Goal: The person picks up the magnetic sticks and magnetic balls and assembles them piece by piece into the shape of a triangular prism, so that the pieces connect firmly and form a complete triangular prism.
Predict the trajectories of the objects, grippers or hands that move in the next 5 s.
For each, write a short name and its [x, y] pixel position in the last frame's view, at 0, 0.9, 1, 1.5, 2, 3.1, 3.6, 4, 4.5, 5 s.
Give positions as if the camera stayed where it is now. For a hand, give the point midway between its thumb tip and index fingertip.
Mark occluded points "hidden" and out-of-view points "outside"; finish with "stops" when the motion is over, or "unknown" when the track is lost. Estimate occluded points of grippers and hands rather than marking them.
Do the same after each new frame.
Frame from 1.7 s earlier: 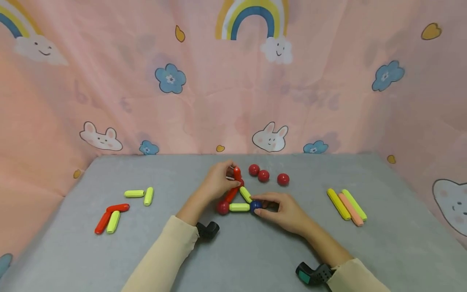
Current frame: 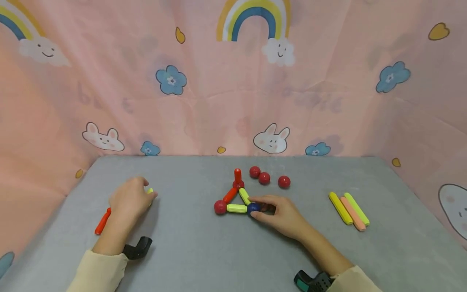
magnetic stick and ball structure: [237, 200] [235, 198] [235, 198] [235, 201] [232, 203] [232, 203] [231, 203] [231, 203] [228, 204] [227, 207]
short yellow magnetic stick: [150, 191] [201, 187] [208, 190] [213, 192] stops
red magnetic ball: [284, 182] [284, 182] [284, 182] [284, 182] [284, 182] [283, 182] [282, 181] [254, 167] [214, 174] [211, 179]
left hand: [161, 189] [210, 188] [218, 191] [224, 193] [223, 194] [222, 192] [221, 187] stops
right hand: [256, 207] [251, 207] [253, 207] [250, 211] [245, 218] [280, 182] [284, 178] [256, 165] [217, 172] [215, 178]

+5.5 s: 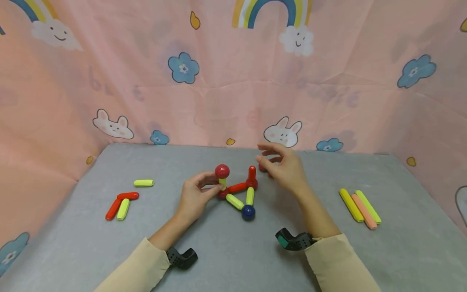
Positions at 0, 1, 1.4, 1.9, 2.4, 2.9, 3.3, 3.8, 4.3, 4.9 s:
short red magnetic stick: [252, 174] [252, 173] [252, 173] [252, 176] [252, 175] [253, 180] [255, 182] [255, 186] [257, 182] [257, 182]
red magnetic ball: [274, 168] [274, 162] [259, 159] [253, 163] [254, 163] [255, 167] [256, 169] [256, 176] [260, 169] [260, 169]
short yellow magnetic stick: [144, 183] [144, 183] [144, 183] [144, 183] [144, 183] [144, 183] [144, 183] [144, 183] [146, 182] [205, 158]
left hand: [230, 181] [230, 172] [230, 172] [230, 172] [231, 182] [229, 183] [229, 184] [163, 174] [158, 180] [212, 162]
right hand: [264, 151] [275, 159] [261, 157] [255, 163] [253, 179] [253, 187] [256, 190] stops

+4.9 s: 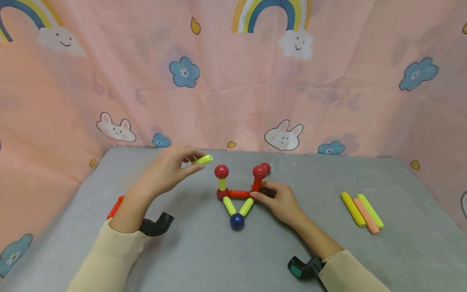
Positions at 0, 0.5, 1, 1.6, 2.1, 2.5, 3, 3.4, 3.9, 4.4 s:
magnetic stick and ball structure: [238, 202] [238, 202] [238, 202] [238, 201] [240, 197] [241, 191] [240, 184] [238, 181] [235, 178] [235, 178]
short red magnetic stick: [257, 185] [257, 184] [257, 187] [256, 186] [256, 182] [249, 171] [239, 166] [235, 163] [236, 161] [237, 160]
red magnetic ball: [260, 172] [259, 172] [259, 175] [258, 174] [258, 170] [250, 159] [239, 153] [234, 151] stops
short yellow magnetic stick: [204, 161] [241, 168] [242, 173] [240, 173] [239, 170] [236, 167] [231, 164] [228, 161] stops
left hand: [212, 165] [250, 172] [250, 177] [246, 175] [231, 186] [234, 191] [236, 193] [234, 190] [221, 184] [152, 186]

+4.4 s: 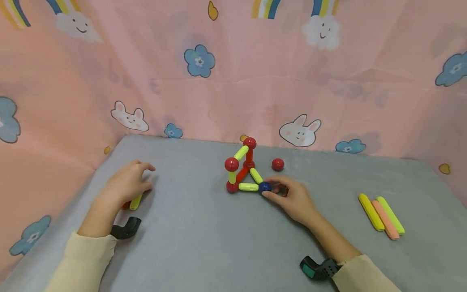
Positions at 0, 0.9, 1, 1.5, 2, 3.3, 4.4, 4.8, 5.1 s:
short red magnetic stick: [140, 182] [138, 172] [145, 162] [234, 166] [268, 179] [266, 180] stops
left hand: [164, 178] [154, 172] [159, 163] [244, 167] [277, 176] [264, 168] [241, 162] stops
right hand: [270, 188] [269, 188] [269, 188] [270, 188] [270, 188] [271, 190] [282, 163] [278, 155] [275, 163]

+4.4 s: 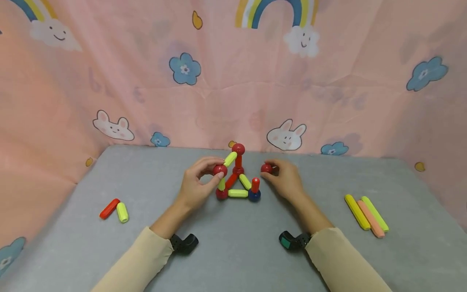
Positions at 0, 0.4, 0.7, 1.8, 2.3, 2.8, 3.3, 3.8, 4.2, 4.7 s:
red magnetic ball: [266, 169] [263, 161] [260, 168] [256, 175] stops
short yellow magnetic stick: [123, 213] [123, 213] [123, 213] [123, 213] [121, 213] [132, 207] [134, 198] [203, 168] [239, 172] [237, 172]
left hand: [231, 168] [230, 168] [230, 168] [200, 165] [138, 209] [149, 209] [149, 198] [215, 171] [251, 174] [250, 175]
right hand: [270, 167] [267, 160] [264, 167] [259, 187] [259, 188] [260, 175] stops

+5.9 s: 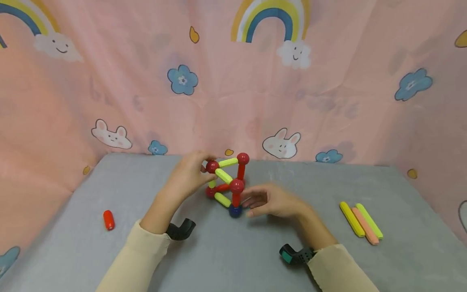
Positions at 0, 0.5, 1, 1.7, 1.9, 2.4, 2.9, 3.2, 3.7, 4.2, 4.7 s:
magnetic stick and ball structure: [229, 185] [228, 187] [232, 190] [249, 186] [248, 185] [246, 184] [244, 184] stops
short red magnetic stick: [242, 171] [243, 178] [248, 182] [263, 195] [263, 195] [262, 195] [260, 194] stops
short yellow magnetic stick: [212, 183] [211, 181] [215, 179] [245, 173] stops
red magnetic ball: [212, 167] [212, 167] [218, 166] [249, 162] stops
red magnetic ball: [243, 159] [245, 165] [251, 170] [270, 186] [269, 185] [264, 183] [263, 183] stops
short yellow magnetic stick: [228, 162] [229, 165] [235, 167] [259, 172] [259, 172] [255, 170] stops
short red magnetic stick: [236, 200] [228, 205] [225, 206] [228, 193] [228, 194] [227, 192] [226, 192] stops
red magnetic ball: [237, 186] [228, 191] [226, 193] [230, 182] [229, 182] [227, 180] [226, 179] [225, 179] [223, 175] stops
short yellow magnetic stick: [224, 176] [220, 179] [222, 178] [240, 171] [240, 170] [237, 169] stops
short red magnetic stick: [109, 220] [109, 220] [109, 220] [109, 220] [109, 220] [109, 220] [109, 220] [109, 220] [109, 220] [107, 216] [171, 190]
left hand: [225, 168] [218, 170] [229, 193] [247, 193] [245, 195] [245, 194] [246, 197] [244, 196] [187, 193] [118, 217] [185, 193]
right hand: [248, 204] [256, 186] [251, 185] [262, 197] [261, 197] [259, 200] [260, 201] [258, 202] [257, 204] [257, 201] [258, 198]

